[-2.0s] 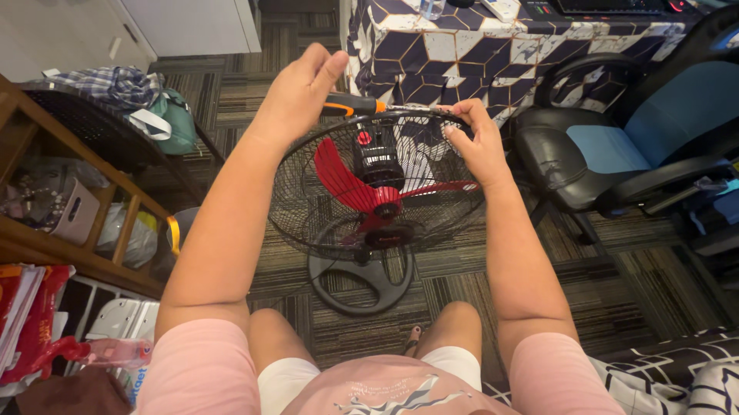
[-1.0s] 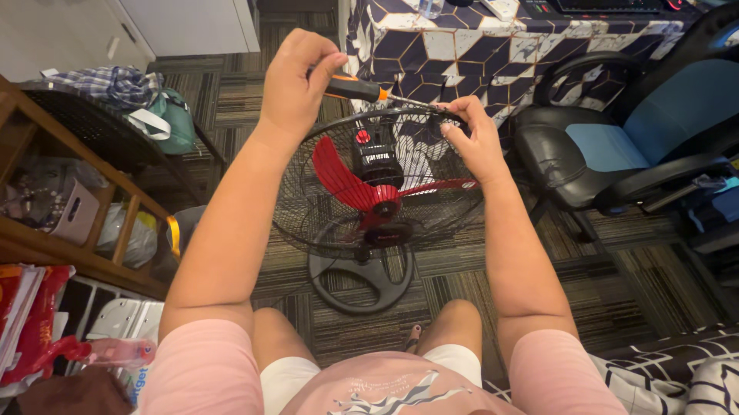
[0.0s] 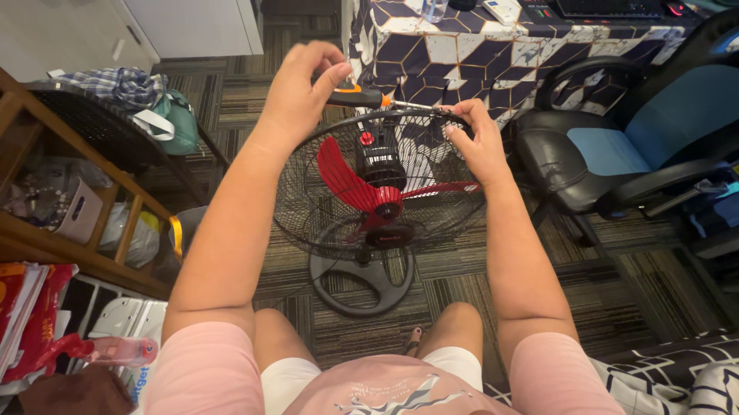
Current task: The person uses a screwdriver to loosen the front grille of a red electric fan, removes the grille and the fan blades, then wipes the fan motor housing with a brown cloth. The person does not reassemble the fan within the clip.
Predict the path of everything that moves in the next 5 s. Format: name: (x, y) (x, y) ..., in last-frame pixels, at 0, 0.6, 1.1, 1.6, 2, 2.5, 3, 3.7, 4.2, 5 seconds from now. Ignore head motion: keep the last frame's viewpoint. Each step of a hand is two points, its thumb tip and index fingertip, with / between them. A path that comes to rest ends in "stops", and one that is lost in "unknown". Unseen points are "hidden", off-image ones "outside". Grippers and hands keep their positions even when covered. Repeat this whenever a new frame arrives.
orange and black screwdriver: (367, 99) (366, 111) (369, 97) (375, 96) (375, 102) (375, 102) (374, 98) (244, 168) (268, 184) (271, 182)
left hand: (343, 65)/(338, 67) (340, 134)/(333, 96) (338, 67)/(324, 91) (353, 91)/(345, 75) (349, 96)/(331, 100) (350, 92)/(349, 75) (349, 83)/(335, 104) (198, 142)/(215, 148) (294, 194)/(275, 168) (298, 200)/(273, 168)
right hand: (449, 130)/(455, 115) (449, 129)/(456, 113) (450, 128)/(456, 112) (452, 127)/(458, 113) (450, 128)/(457, 112) (454, 122)/(456, 111) (453, 120)/(454, 110) (453, 115)/(453, 106) (451, 128)/(457, 118) (454, 131)/(464, 109)

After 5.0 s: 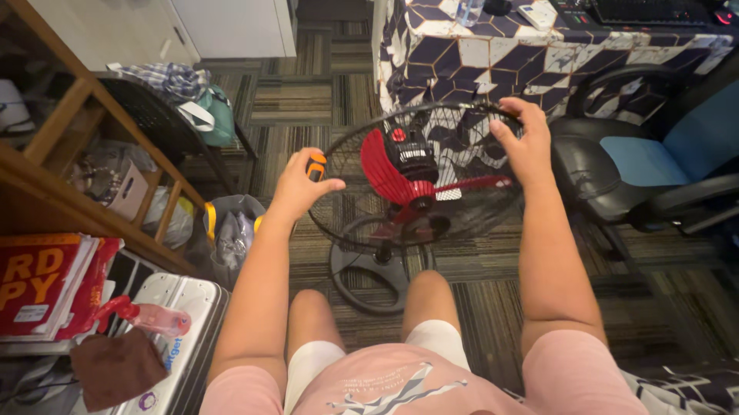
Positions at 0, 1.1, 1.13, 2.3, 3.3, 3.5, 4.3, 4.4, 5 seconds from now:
orange and black screwdriver: (316, 168) (318, 158) (317, 158) (320, 165) (363, 231) (403, 230) (433, 214) (443, 216) (462, 232)
black wire front fan grille: (425, 202) (426, 193) (425, 192) (388, 225) (391, 254) (420, 250) (539, 285) (534, 286) (499, 250)
left hand: (340, 186)/(318, 156) (342, 173)/(323, 148) (342, 173)/(322, 148) (341, 172)/(319, 159) (369, 241)/(363, 228) (406, 240)/(403, 222) (448, 223)/(443, 213) (457, 227)/(452, 215) (473, 244)/(471, 228)
right hand: (493, 126)/(503, 106) (486, 100)/(491, 93) (486, 100)/(491, 93) (430, 161)/(450, 153) (480, 301)/(474, 277) (493, 281)/(492, 267) (558, 255)/(559, 255) (538, 262)/(540, 263) (498, 273)/(499, 262)

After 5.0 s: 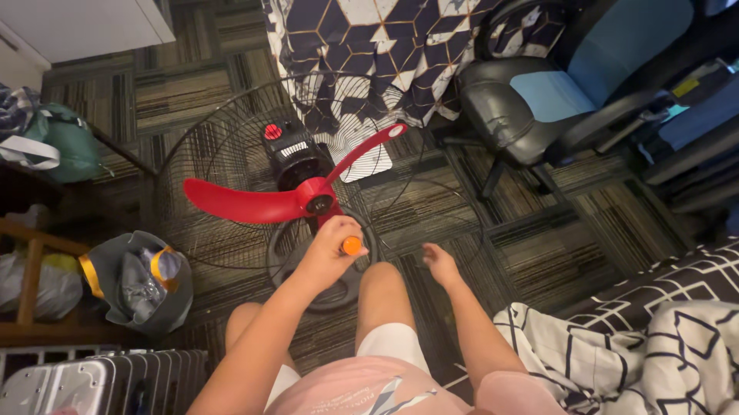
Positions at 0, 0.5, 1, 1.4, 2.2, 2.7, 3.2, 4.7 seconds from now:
orange and black screwdriver: (351, 246) (343, 288) (331, 264) (338, 280) (153, 310) outside outside outside
black round blade cap nut: (320, 204) (320, 204) (320, 204) (320, 204) (309, 215) (322, 201) stops
left hand: (366, 256)/(359, 240) (352, 316)/(369, 299) (229, 269)/(220, 247) (280, 243)/(268, 206) (189, 289)/(185, 290) outside/(96, 403) outside outside
right hand: (422, 256)/(421, 243) (358, 275)/(339, 266) (346, 273)/(341, 255) (353, 288)/(347, 282) (306, 233)/(312, 225) (310, 216)/(326, 209) (306, 216)/(324, 209) (301, 212)/(321, 208)

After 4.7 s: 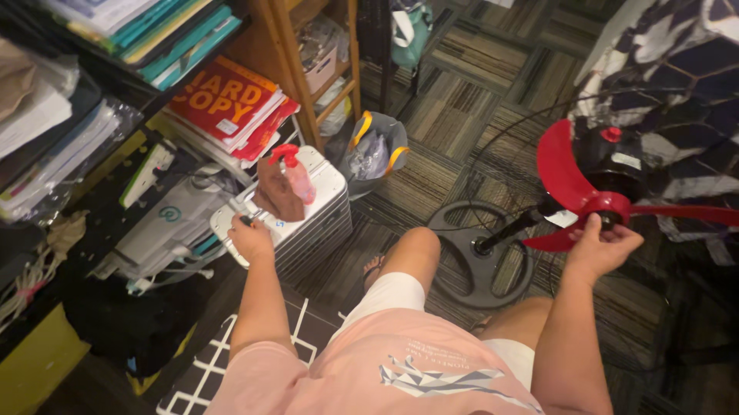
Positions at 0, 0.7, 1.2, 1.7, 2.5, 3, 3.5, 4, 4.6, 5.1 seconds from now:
red three-blade fan propeller: (607, 209) (607, 209) (607, 209) (614, 212) (625, 216) (626, 217) (628, 216) (628, 217) (632, 216) (641, 214)
black round blade cap nut: (605, 220) (619, 221) (624, 223) (619, 225) (625, 228) (621, 227) (630, 229) (619, 228) (603, 240) hidden
left hand: (256, 220)/(237, 216) (258, 213)/(225, 215) (454, 200)/(457, 185) (564, 177)/(559, 163) (563, 171)/(562, 165) (563, 172)/(565, 165) (560, 173)/(559, 169) (559, 173)/(558, 167) (559, 173)/(559, 168) (657, 156)/(674, 120)
right hand: (596, 215)/(616, 226) (609, 216)/(618, 231) (624, 226)/(623, 238) (605, 229)/(601, 240) (603, 233)/(633, 234) (617, 230)/(619, 238) (605, 227)/(639, 234) (615, 227)/(622, 234) (626, 236)/(607, 234) (597, 227)/(656, 215)

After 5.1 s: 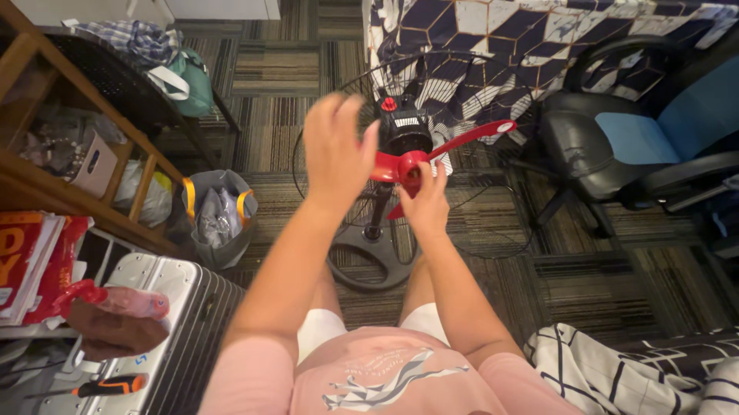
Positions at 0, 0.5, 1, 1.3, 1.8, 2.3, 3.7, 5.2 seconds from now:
red three-blade fan propeller: (412, 166) (407, 169) (421, 216) (543, 250) (507, 272) (500, 260) (487, 289) (487, 289)
pink spray bottle with red trigger: (127, 301) (127, 301) (127, 301) hidden hidden hidden (78, 323) (309, 265)
brown cloth: (115, 332) (115, 332) (115, 332) hidden hidden hidden (43, 362) (304, 330)
left hand: (374, 128)/(357, 100) (384, 61)/(386, 58) (387, 56)/(391, 51) (436, 119)/(451, 75) (445, 242)/(452, 231) (435, 237)/(440, 227) (138, 319)/(127, 320) (334, 296)/(335, 269)
right hand: (399, 189)/(423, 160) (399, 192)/(418, 154) (414, 241)/(430, 200) (526, 254)/(553, 243) (497, 263)/(503, 267) (500, 278)/(501, 277) (392, 247)/(390, 244) (299, 270)/(296, 232)

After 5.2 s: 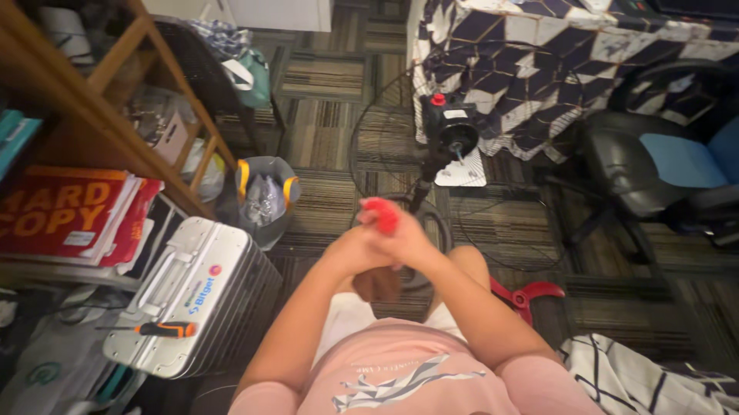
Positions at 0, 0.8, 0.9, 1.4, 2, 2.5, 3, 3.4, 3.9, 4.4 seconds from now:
pink spray bottle with red trigger: (383, 225) (515, 227) (515, 229) (523, 264) (445, 226) (294, 239) (180, 248) (185, 239) (190, 238) (202, 240)
brown cloth: (376, 282) (404, 257) (397, 246) (324, 205) (312, 227) (313, 285) (226, 275) (243, 265) (230, 279) (372, 245)
left hand: (394, 264)/(394, 240) (420, 226)/(413, 204) (401, 212)/(395, 199) (288, 190)/(308, 189) (308, 224)/(299, 202) (313, 240)/(304, 225) (210, 249)/(180, 251) (214, 242)/(200, 234) (219, 251)/(173, 241) (366, 215)/(365, 213)
right hand: (364, 235)/(363, 201) (500, 196)/(515, 184) (504, 192)/(518, 191) (507, 228)/(515, 225) (432, 189)/(449, 185) (298, 257)/(299, 205) (355, 258)/(347, 242) (370, 257)/(365, 244) (372, 262)/(366, 248) (366, 262)/(364, 226)

